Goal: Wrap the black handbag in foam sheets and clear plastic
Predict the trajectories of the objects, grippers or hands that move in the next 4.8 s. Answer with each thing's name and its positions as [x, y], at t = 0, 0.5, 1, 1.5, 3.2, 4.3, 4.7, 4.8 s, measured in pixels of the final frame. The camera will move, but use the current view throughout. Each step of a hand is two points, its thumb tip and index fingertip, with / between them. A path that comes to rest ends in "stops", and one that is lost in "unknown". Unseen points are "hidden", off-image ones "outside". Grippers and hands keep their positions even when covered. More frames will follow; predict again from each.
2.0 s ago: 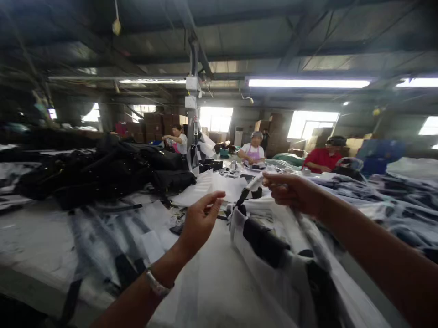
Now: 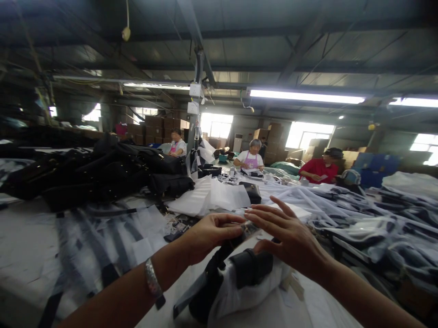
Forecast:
black handbag with foam wrap and buckled strap: [243, 278] [243, 277] [248, 279] [249, 277] [250, 257] [265, 254] [264, 255] [265, 258]
small piece of clear plastic film: hidden hidden hidden hidden [230, 211] [267, 218] stops
left hand: [247, 228]/[249, 222] [230, 214]/[241, 222] [222, 246]/[226, 253] [237, 219]/[228, 235] [234, 210]/[233, 210] [273, 213]/[269, 211] [269, 210]/[264, 218] [268, 211]/[266, 221]
right hand: [253, 244]/[244, 215] [263, 225]/[247, 216] [282, 219]/[264, 202] [283, 224]/[272, 209] [275, 253]/[265, 253] [276, 216]/[259, 221] stops

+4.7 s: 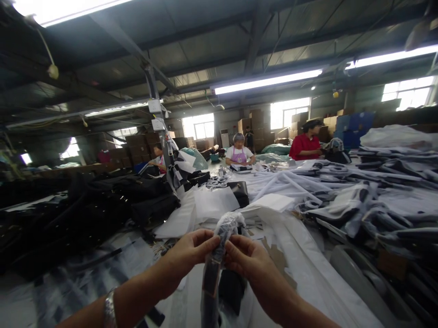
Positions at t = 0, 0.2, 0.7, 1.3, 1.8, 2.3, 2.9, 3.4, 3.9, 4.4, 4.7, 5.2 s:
black handbag with foam wrap and buckled strap: [227, 284] [229, 287] [227, 289] [215, 279] [216, 276] [215, 283] [213, 283] [213, 283] [217, 289] [217, 290] [216, 291] [223, 289]
brown and white paper strip: hidden hidden hidden [276, 268] [267, 252] [242, 245] [203, 233] [204, 233] [216, 244] [212, 248] [209, 252] hidden
left hand: [222, 235]/[224, 241] [221, 236]/[226, 243] [221, 238]/[226, 236] [212, 236]/[216, 234] [208, 234]/[213, 231] [214, 237]/[218, 227] [208, 236]/[195, 215] [212, 239]/[212, 230] [215, 244]/[213, 238] [210, 244]/[214, 236] [207, 249]/[211, 246] [209, 266]/[212, 240]
right hand: [226, 243]/[217, 243] [225, 242]/[219, 244] [229, 242]/[228, 245] [269, 267]/[268, 260] [261, 247]/[260, 253] [216, 239]/[214, 241] [216, 239]/[208, 235] [219, 248]/[216, 233] [220, 242]/[220, 236] [215, 245]/[215, 239] [212, 249]/[215, 244] [213, 249]/[216, 247]

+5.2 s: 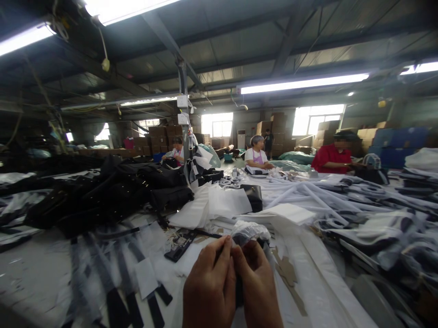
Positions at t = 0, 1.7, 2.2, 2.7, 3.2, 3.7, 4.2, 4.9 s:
right hand: [233, 246]/[234, 245] outside outside unknown

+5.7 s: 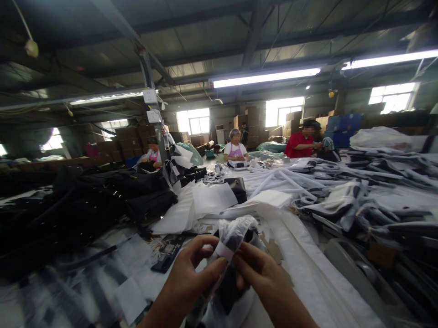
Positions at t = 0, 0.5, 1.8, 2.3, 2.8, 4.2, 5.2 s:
black handbag with foam wrap and buckled strap: [227, 287] [221, 286] [230, 279] [230, 279] [230, 279] [230, 279] [232, 271]
brown and white paper strip: [224, 251] [216, 244] [235, 235] [235, 235] [235, 235] hidden [231, 235]
hang tag with string: hidden hidden hidden hidden [161, 225] [240, 264] hidden
left hand: [227, 260]/[224, 247] [206, 245]/[212, 237] [176, 245]/[177, 244] [176, 235]/[175, 231] [165, 187]/[166, 192] [241, 259]/[239, 242] [218, 272]/[221, 280]
right hand: [233, 259]/[224, 250] [237, 246]/[231, 244] [266, 296]/[263, 277] unknown

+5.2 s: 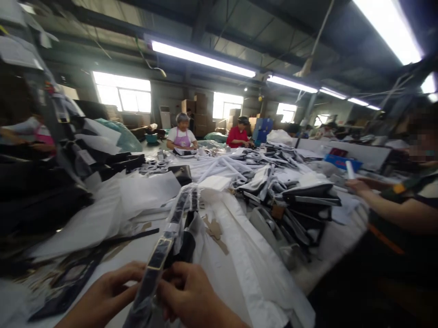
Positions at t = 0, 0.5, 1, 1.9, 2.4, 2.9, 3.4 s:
black handbag with foam wrap and buckled strap: [171, 269] [170, 272] [170, 277] [161, 288] [160, 293] [154, 310] outside
brown and white paper strip: [172, 229] [172, 229] [171, 230] [175, 232] [170, 232] [156, 246] [141, 246]
hang tag with string: hidden hidden outside [141, 294] [126, 319] outside outside

